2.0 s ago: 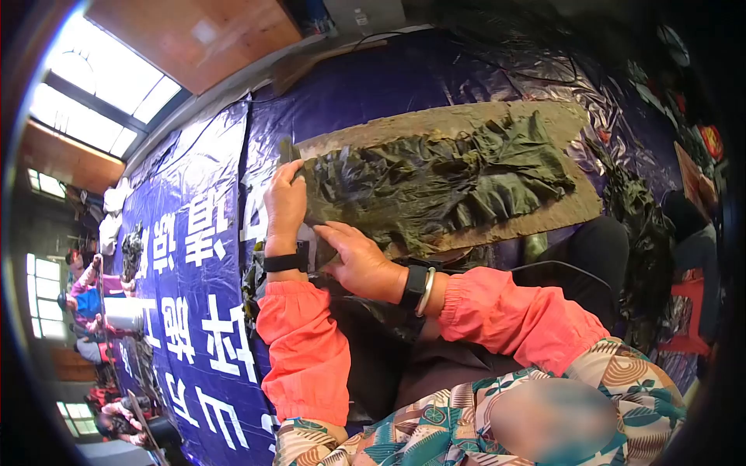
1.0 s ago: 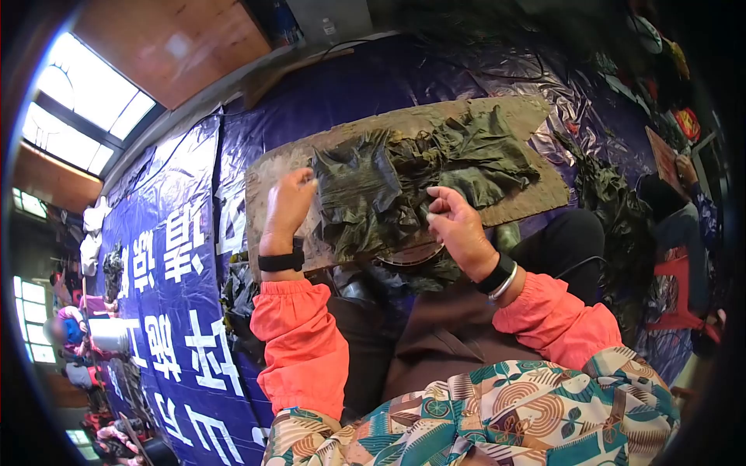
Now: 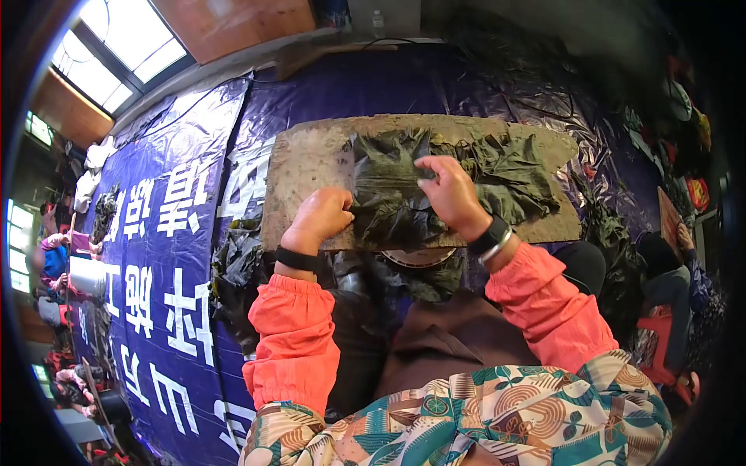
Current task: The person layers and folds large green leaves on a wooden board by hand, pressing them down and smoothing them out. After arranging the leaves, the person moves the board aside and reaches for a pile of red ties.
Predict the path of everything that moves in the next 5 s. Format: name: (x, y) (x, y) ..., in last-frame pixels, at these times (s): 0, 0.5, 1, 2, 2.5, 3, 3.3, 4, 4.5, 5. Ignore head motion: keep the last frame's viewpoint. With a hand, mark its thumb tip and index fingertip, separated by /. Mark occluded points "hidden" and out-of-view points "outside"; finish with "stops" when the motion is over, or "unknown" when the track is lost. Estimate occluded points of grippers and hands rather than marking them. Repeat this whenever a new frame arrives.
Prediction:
dark green layered kelp leaves: (420, 186) (399, 198) (409, 191) (440, 186) (422, 185) (423, 185) (420, 183) (409, 189) (412, 189) (420, 183)
left hand: (350, 217)/(342, 209) (355, 218)/(348, 211) (333, 225)/(332, 224) (360, 188)/(350, 167) (358, 192)/(350, 171) (377, 182)/(377, 162) (376, 180)/(375, 166) (386, 170)/(381, 180) (386, 171)/(382, 181) (378, 139)/(372, 110)
right hand: (423, 182)/(421, 165) (352, 150)/(360, 135) (365, 129)/(368, 117) (450, 227)/(445, 216) (425, 189)/(421, 171) (414, 132)/(412, 124) (409, 131)/(407, 125) (415, 169)/(408, 166) (426, 170)/(433, 157) (433, 139)/(437, 119)

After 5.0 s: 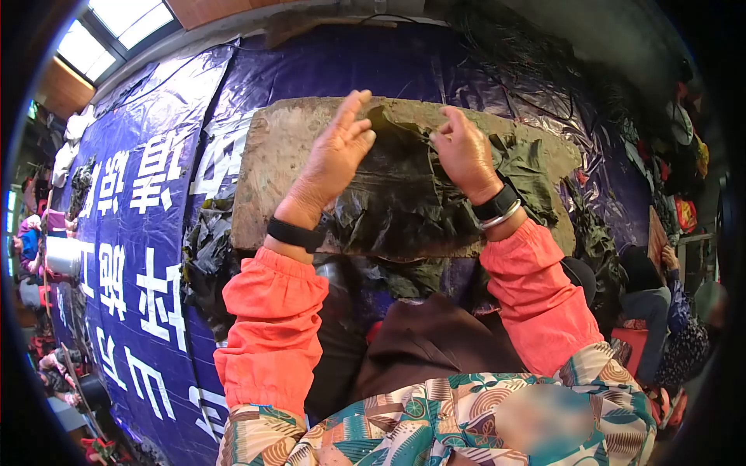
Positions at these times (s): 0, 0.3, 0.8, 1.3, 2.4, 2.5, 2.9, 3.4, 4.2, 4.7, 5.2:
dark green layered kelp leaves: (417, 186) (416, 189) (423, 184) (424, 200) (370, 187) (367, 187) (366, 191) (372, 192) (403, 179) (439, 182) (430, 186)
left hand: (374, 131)/(369, 95) (349, 170)/(354, 150) (346, 174)/(351, 150) (385, 152)/(384, 154) (247, 196)/(248, 149) (247, 194)/(241, 142) (256, 190)/(242, 140) (245, 200)/(263, 169) (278, 203)/(287, 148) (331, 192)/(344, 159) (376, 220)/(392, 197)
right hand: (436, 135)/(443, 112) (424, 157)/(430, 136) (439, 129)/(447, 134) (400, 155)/(410, 149) (380, 195)/(379, 180) (379, 197)/(379, 182) (384, 200)/(382, 186) (346, 275)/(329, 260) (324, 211)/(321, 188) (333, 137)/(323, 152) (429, 154)/(419, 138)

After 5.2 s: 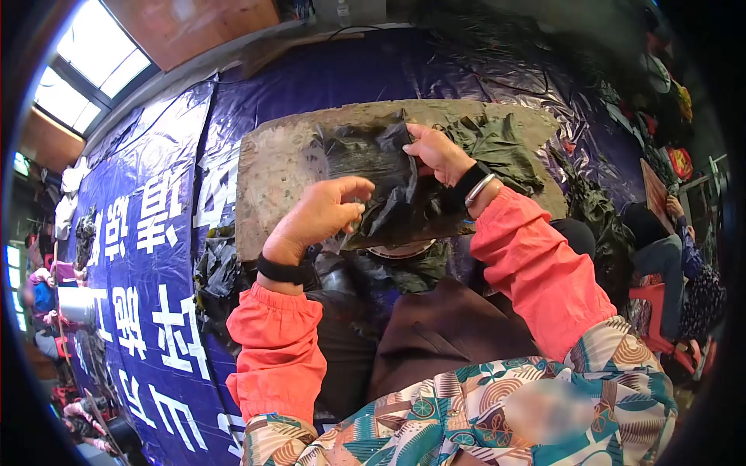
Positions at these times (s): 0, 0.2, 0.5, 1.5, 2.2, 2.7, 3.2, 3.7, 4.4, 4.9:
dark green layered kelp leaves: (410, 175) (413, 175) (414, 176) (420, 181) (417, 175) (420, 174) (413, 177) (410, 177) (432, 177) (433, 176)
left hand: (362, 210)/(374, 188) (369, 225)/(378, 204) (361, 218)/(368, 199) (371, 217)/(382, 181) (369, 218)/(382, 181) (369, 218)/(383, 181) (331, 177)/(327, 159) (350, 191)/(342, 155) (347, 183)/(336, 150) (353, 166)/(346, 144)
right hand: (403, 146)/(393, 133) (409, 148)/(401, 122) (425, 135)/(425, 116) (417, 134)/(415, 129) (407, 107)/(405, 106) (409, 110)/(404, 104) (419, 157)/(426, 146) (425, 158)/(423, 141) (529, 150)/(541, 149) (522, 152)/(530, 153)

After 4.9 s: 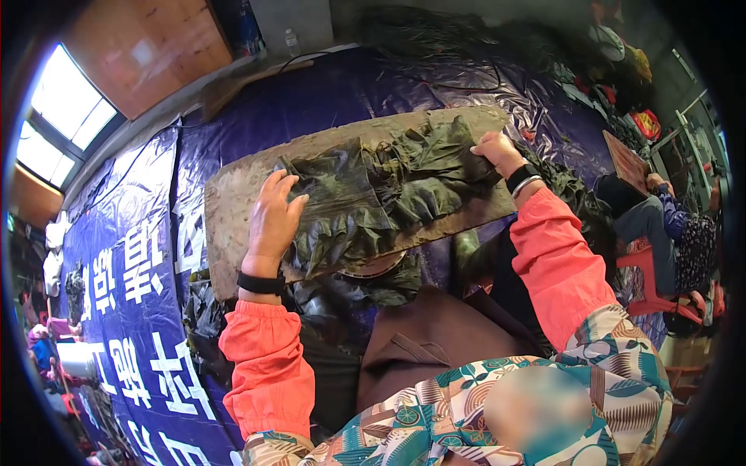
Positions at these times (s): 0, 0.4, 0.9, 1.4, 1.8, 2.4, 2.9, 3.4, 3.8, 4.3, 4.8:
dark green layered kelp leaves: (382, 193) (379, 193) (374, 196) (370, 199) (369, 200) (365, 200) (384, 193) (376, 196) (358, 199) (374, 198) (374, 198)
left hand: (303, 198)/(294, 178) (307, 200)/(300, 182) (328, 189)/(328, 179) (329, 183)/(332, 177) (330, 186)/(334, 180) (320, 186)/(325, 180) (313, 186)/(316, 181) (287, 200)/(277, 194) (280, 210)/(283, 191) (282, 205)/(278, 188) (287, 203)/(279, 190)
right hand: (472, 152)/(480, 152) (470, 141)/(475, 141) (416, 136)/(424, 131) (399, 154)/(406, 147) (393, 159)/(402, 157) (388, 159)/(396, 159) (474, 143)/(477, 147) (390, 190)/(390, 179) (363, 198)/(361, 187) (425, 169)/(421, 157) (418, 160)/(423, 154)

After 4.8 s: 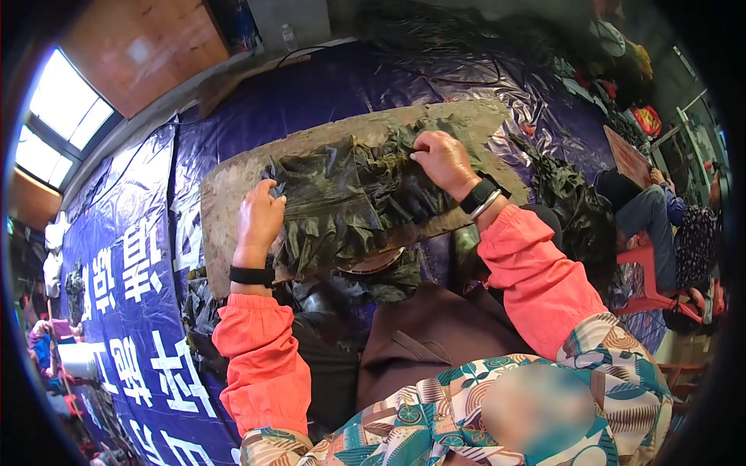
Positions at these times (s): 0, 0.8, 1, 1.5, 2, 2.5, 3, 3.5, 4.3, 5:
dark green layered kelp leaves: (371, 193) (373, 188) (373, 180) (376, 178) (375, 177) (376, 174) (375, 194) (334, 199) (330, 200) (337, 201)
left hand: (283, 200)/(274, 186) (356, 195)/(352, 167) (394, 213)/(390, 181) (393, 216)/(388, 182) (392, 216)/(388, 182) (393, 215)/(388, 181) (374, 152)/(383, 143) (302, 173)/(315, 166) (292, 190)/(293, 165) (292, 201)/(292, 182)
right hand: (416, 155)/(420, 149) (465, 143)/(475, 136) (458, 151)/(467, 155) (462, 151)/(469, 155) (462, 148)/(458, 151) (467, 139)/(458, 141) (415, 127)/(402, 131) (346, 186)/(346, 179) (386, 210)/(384, 209) (370, 153)/(367, 146)

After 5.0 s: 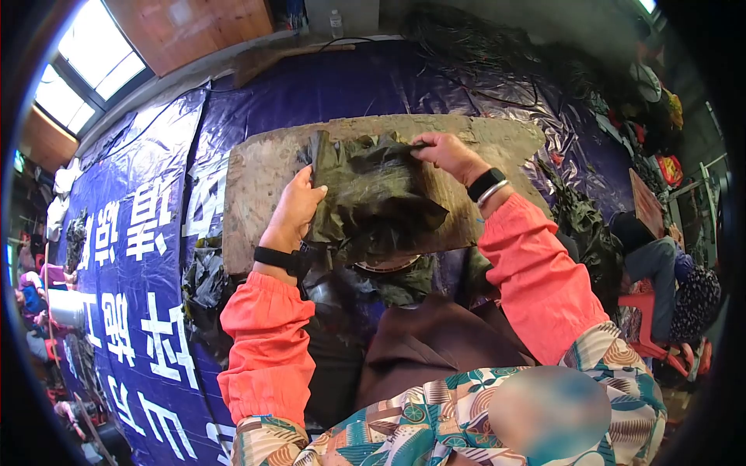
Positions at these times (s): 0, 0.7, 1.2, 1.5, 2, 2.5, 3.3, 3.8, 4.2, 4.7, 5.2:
left hand: (327, 187)/(329, 168) (325, 187)/(328, 171) (330, 187)/(332, 171) (329, 187)/(332, 171) (321, 183)/(313, 163) (321, 191)/(306, 168) (324, 219)/(312, 187) (347, 229)/(346, 222) (336, 245)/(336, 241) (401, 226)/(413, 202) (400, 237)/(416, 217)
right hand: (415, 154)/(411, 147) (410, 137)/(417, 135) (416, 235)/(416, 219) (403, 213)/(404, 208) (395, 237)/(394, 225) (406, 236)/(397, 221) (397, 217)/(391, 212) (392, 206)/(390, 204) (395, 235)/(392, 230) (419, 146)/(422, 139) (405, 135)/(405, 134)

